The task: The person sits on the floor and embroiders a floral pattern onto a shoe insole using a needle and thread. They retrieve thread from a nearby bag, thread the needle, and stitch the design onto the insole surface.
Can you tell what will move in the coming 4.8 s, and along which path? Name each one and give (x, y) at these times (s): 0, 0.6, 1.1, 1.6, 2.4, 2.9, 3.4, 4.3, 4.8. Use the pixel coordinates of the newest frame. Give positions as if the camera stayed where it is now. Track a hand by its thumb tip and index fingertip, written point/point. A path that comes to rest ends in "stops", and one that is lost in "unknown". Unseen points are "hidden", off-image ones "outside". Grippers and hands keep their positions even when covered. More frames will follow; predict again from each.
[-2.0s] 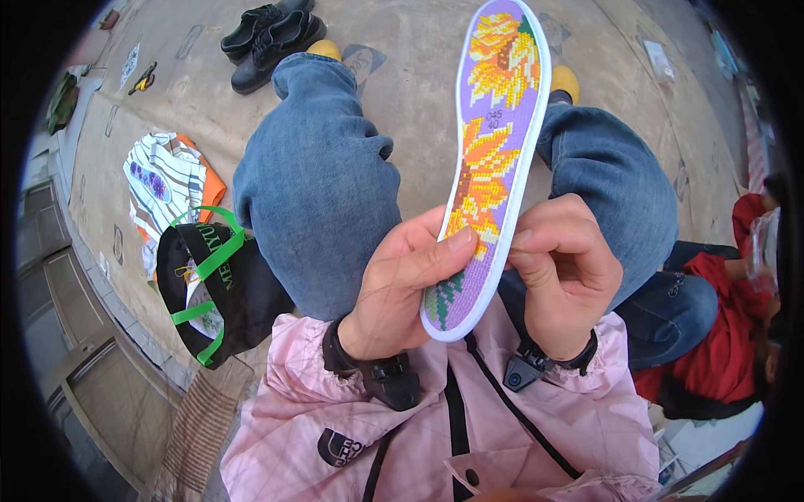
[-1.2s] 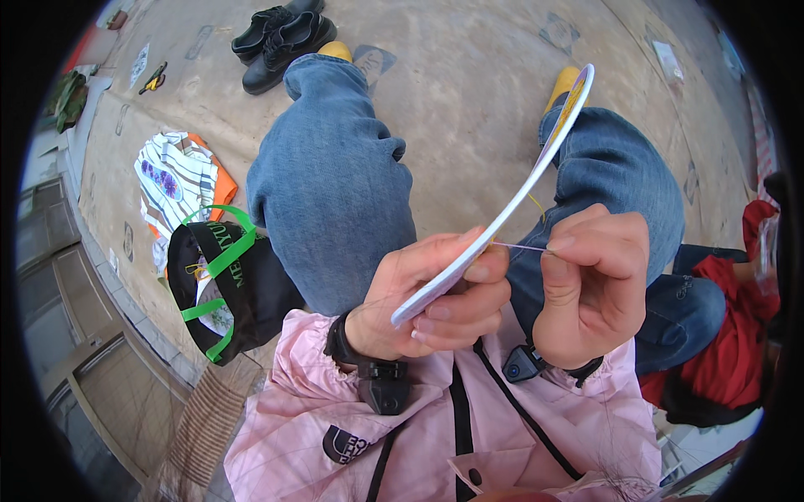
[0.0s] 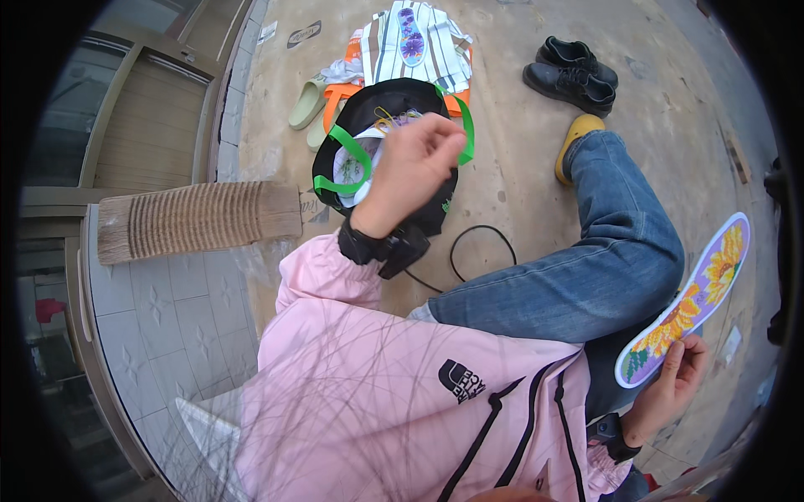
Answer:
sunflower embroidered insole: (691, 301) (681, 294) (672, 315) stops
bundle of colorful threads on a card: (394, 120) (394, 120) (394, 120) (402, 138) (404, 143) (401, 135) (394, 151) (394, 175) (393, 154)
left hand: (463, 139)/(463, 139) (394, 119)/(380, 119) (392, 118)/(385, 117) (397, 159)/(394, 156) (391, 148)/(389, 147) (403, 158)/(401, 156) (376, 132)/(375, 131) (408, 112)/(408, 116) (423, 145)/(425, 148)
right hand: (681, 345)/(680, 342) (679, 341)/(680, 339) (674, 340)/(671, 339) (674, 338)/(674, 336) (678, 343)/(678, 341) (679, 341)/(678, 339) (679, 339)/(679, 337) (570, 200)/(563, 196) (436, 152)/(425, 165)

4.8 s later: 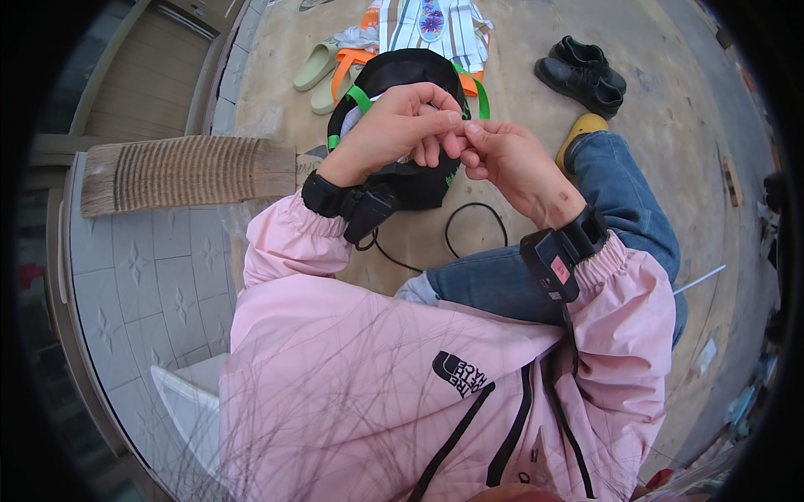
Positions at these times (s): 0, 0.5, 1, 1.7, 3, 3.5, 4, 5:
bundle of colorful threads on a card: (438, 116) (441, 101) (448, 97) (443, 100) (517, 116) (415, 130) (393, 127) (410, 142)
strand of purple thread: (461, 127) (469, 125) (470, 125) (471, 125) (559, 57) (526, 63) (585, 109) (697, 272)
left hand: (457, 117)/(456, 121) (465, 131)/(463, 135) (468, 129)/(463, 138) (464, 126)/(463, 133) (525, 117)/(530, 84) (398, 76)/(391, 78) (375, 110)/(369, 93) (616, 270)/(607, 283)
right hand: (464, 126)/(452, 137) (476, 121)/(471, 127) (478, 122)/(473, 128) (478, 126)/(474, 134) (637, 28)/(603, 27) unknown

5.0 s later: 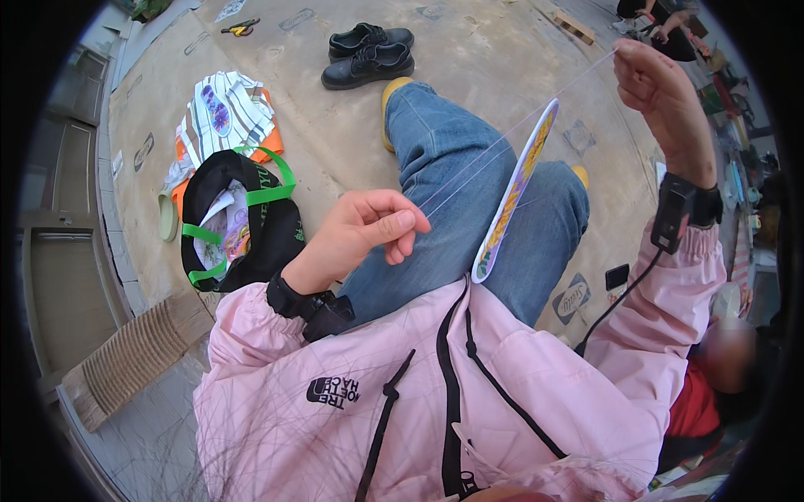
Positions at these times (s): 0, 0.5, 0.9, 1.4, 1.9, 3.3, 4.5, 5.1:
strand of purple thread: (509, 133) (455, 180) (472, 170) (449, 172) (487, 197) (517, 211) (517, 154) (511, 157)
left hand: (414, 212)/(423, 228) (334, 256)/(338, 247) (446, 159)/(454, 125) (398, 167)/(391, 168) (458, 192)/(463, 174) (499, 212)/(504, 203) (499, 168)/(501, 149) (494, 166)/(495, 152)
right hand: (634, 51)/(622, 60) (591, 102)/(578, 79) (571, 123)/(558, 110) (564, 127)/(552, 115) (563, 127)/(551, 115) (589, 119)/(585, 107) (512, 182)/(515, 168) (509, 178)/(511, 166)

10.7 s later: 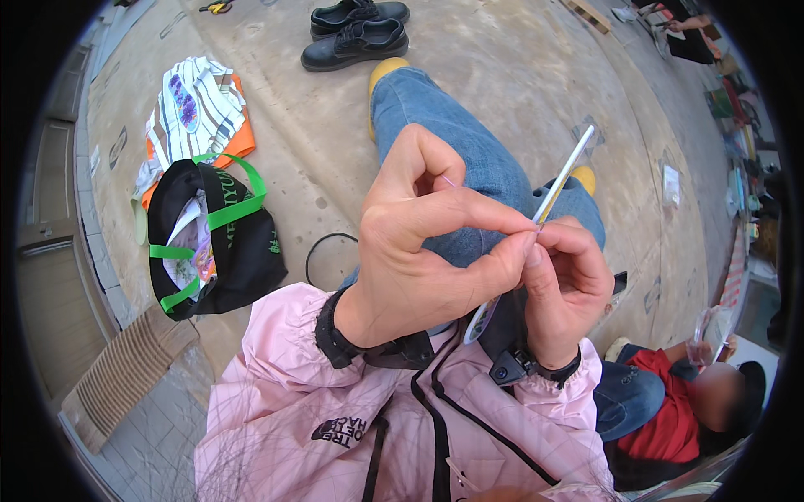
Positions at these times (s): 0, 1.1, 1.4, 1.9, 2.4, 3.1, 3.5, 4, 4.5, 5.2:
sewing needle: (538, 231) (533, 227) (531, 227) (531, 227) (531, 227) (531, 226) (526, 230) (521, 231) (515, 229) (619, 207)
strand of purple thread: (535, 228) (532, 224) (531, 225) (531, 224) (530, 224) (501, 190) (519, 190) (519, 193) (517, 189) (562, 220)
left hand: (504, 242)/(518, 224) (503, 230)/(508, 214) (502, 230)/(507, 214) (503, 230)/(506, 214) (503, 230)/(510, 215) (507, 238)/(524, 208) (501, 236)/(507, 214) (500, 231)/(497, 220) (485, 229)/(493, 220) (487, 262)/(478, 265)
right hand: (525, 249)/(530, 233) (521, 246)/(526, 232) (522, 246)/(527, 232) (519, 247)/(524, 233) (518, 247)/(525, 234) (514, 247)/(522, 237) (512, 247)/(524, 235) (508, 245)/(519, 233) (510, 240)/(517, 229) (625, 216)/(624, 216)

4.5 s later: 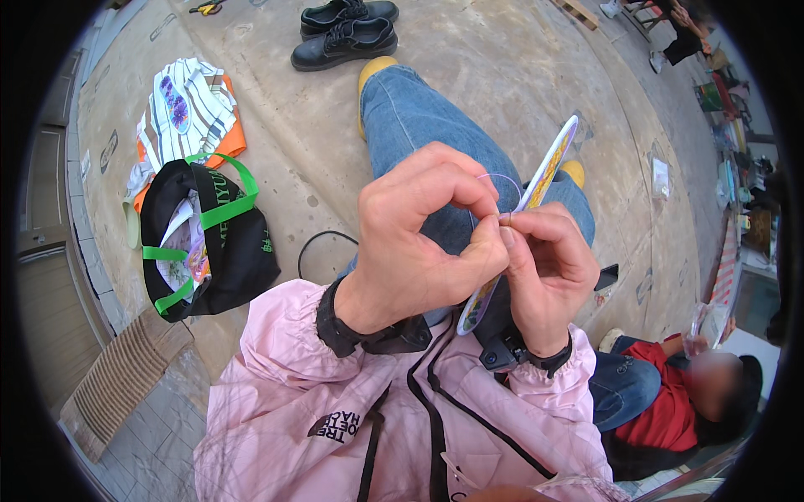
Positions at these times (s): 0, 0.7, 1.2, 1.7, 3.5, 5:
sunflower embroidered insole: (526, 207) (526, 207) (526, 207) (526, 207) (224, 24) (488, 148)
sewing needle: (505, 218) (607, 194) hidden hidden hidden (527, 227)
strand of purple thread: (506, 179) (550, 208) (594, 174) (505, 45) hidden hidden
left hand: (475, 219)/(484, 209) (478, 251)/(469, 254) (304, 234)/(308, 242) (137, 171)/(144, 180) (233, 72)/(235, 67) (507, 206)/(507, 176)
right hand: (501, 230)/(507, 219) (612, 203)/(612, 203) unknown

